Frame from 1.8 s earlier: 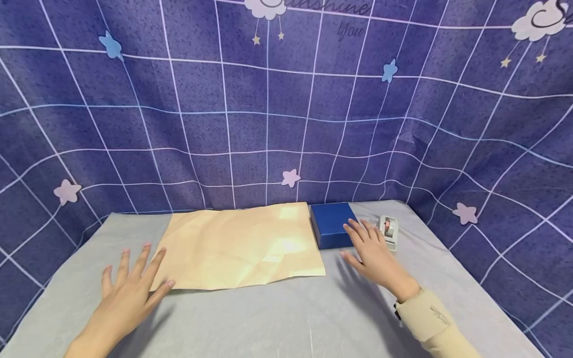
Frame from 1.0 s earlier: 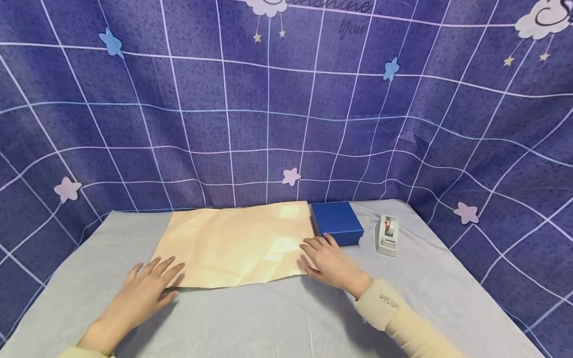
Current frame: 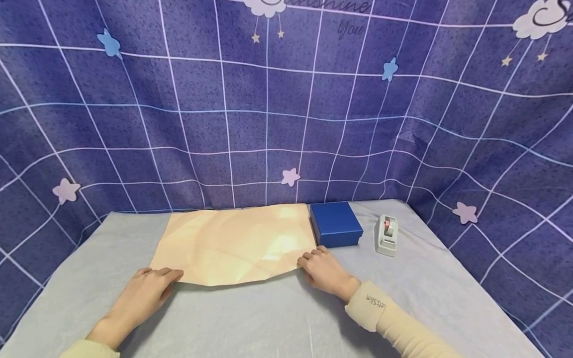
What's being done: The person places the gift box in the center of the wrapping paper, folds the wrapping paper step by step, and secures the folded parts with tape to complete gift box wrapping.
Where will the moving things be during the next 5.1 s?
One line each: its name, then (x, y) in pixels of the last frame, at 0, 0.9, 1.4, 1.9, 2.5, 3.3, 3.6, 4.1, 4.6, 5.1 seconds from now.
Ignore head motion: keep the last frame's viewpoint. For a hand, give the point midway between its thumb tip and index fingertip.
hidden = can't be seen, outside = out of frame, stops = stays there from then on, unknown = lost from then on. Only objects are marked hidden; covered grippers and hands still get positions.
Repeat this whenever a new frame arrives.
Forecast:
cream and green wrapping paper: (237, 245) (238, 256) (236, 270) (235, 280) stops
left hand: (171, 279) (161, 289) (158, 309) (155, 330) (167, 321) (210, 267) (235, 250) (266, 235) (285, 234) (300, 235)
right hand: (297, 268) (301, 269) (303, 293) (308, 308) (306, 304) (318, 246) (329, 228) (341, 222) (348, 223) (347, 227)

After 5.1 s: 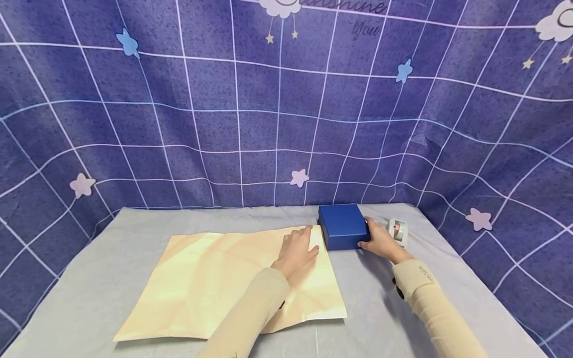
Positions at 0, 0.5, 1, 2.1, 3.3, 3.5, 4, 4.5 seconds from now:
blue gift box: (344, 226) (344, 226) (344, 226) (345, 228) (339, 219) (330, 221) (305, 235) (274, 249)
left hand: (308, 236) (316, 237) (319, 240) (321, 241) (311, 231) (303, 235) (278, 250) (246, 266)
right hand: (356, 229) (357, 231) (358, 231) (358, 232) (350, 225) (342, 228) (317, 241) (287, 253)

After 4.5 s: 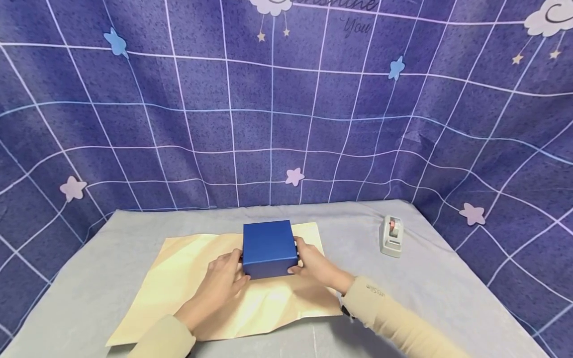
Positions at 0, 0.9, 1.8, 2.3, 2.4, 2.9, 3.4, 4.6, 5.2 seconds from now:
cream and green wrapping paper: (236, 281) (236, 281) (236, 281) (239, 281) (243, 281) (268, 276) (286, 272) stops
blue gift box: (269, 249) (241, 261) (239, 261) (245, 261) (248, 261) (273, 257) (290, 254) (292, 256) (283, 255)
left hand: (241, 266) (209, 279) (208, 281) (212, 280) (215, 279) (239, 275) (259, 272) (258, 264) (260, 250)

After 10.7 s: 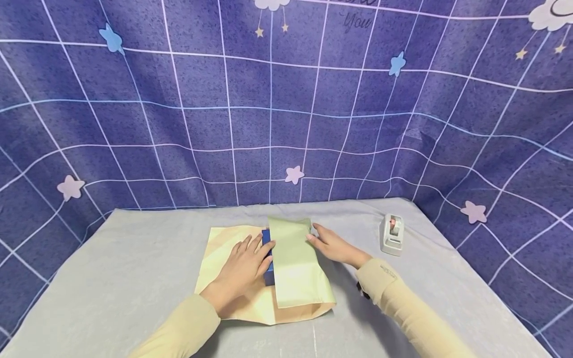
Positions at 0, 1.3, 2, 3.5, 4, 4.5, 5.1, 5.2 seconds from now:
right hand: (304, 228) (300, 222) (300, 230) (299, 254) (296, 253) stops

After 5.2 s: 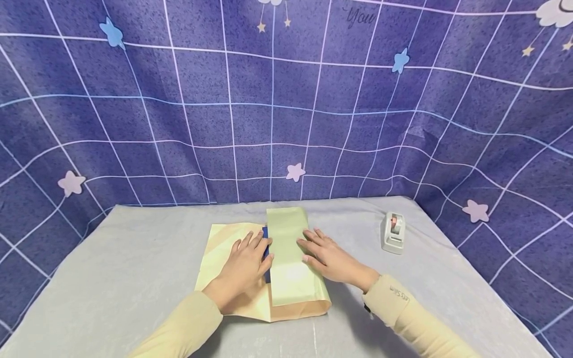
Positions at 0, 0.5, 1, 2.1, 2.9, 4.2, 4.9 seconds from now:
left hand: (267, 247) (264, 248) (222, 249) (209, 264) (238, 254) (262, 237) (269, 220)

